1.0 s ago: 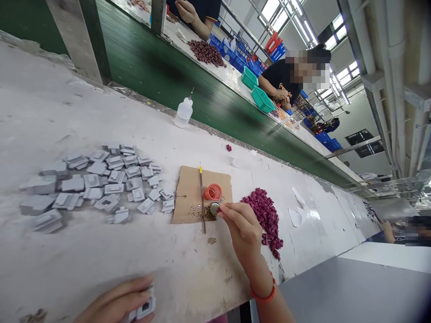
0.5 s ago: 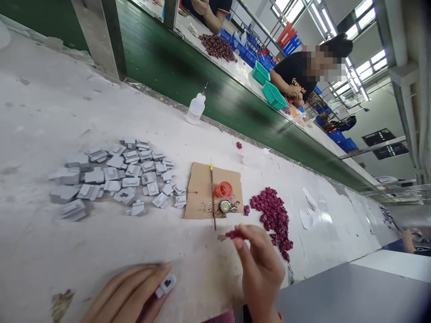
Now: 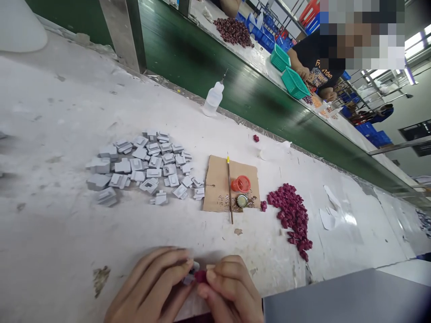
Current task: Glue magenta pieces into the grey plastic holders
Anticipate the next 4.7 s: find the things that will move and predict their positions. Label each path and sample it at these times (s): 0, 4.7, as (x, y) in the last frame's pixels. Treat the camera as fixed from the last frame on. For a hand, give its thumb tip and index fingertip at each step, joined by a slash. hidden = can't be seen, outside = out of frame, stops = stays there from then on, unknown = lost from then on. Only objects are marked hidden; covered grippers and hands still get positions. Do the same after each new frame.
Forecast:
grey plastic holder: (106, 196) (190, 263)
left hand: (187, 278)/(191, 270) (179, 290)/(196, 271)
right hand: (204, 286)/(206, 277) (212, 279)/(210, 270)

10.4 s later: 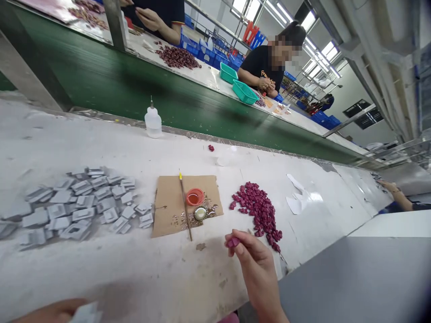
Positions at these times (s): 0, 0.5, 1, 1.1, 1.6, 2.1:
magenta plastic piece: (232, 242) (202, 214) (201, 247) (193, 262) (171, 292) (149, 303)
right hand: (235, 248)/(232, 236) (209, 217)/(197, 212) (204, 250)/(201, 239) (196, 267)/(195, 254) (178, 302)/(172, 284) (173, 316)/(145, 298)

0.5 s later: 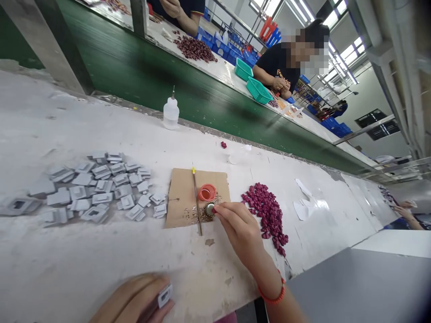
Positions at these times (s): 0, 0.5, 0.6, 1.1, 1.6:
magenta plastic piece: (215, 210) (215, 243) (207, 257) (185, 284) (165, 291)
right hand: (221, 214)/(211, 208) (218, 246)/(216, 235) (211, 262)/(208, 249) (191, 294)/(187, 276) (186, 307)/(163, 287)

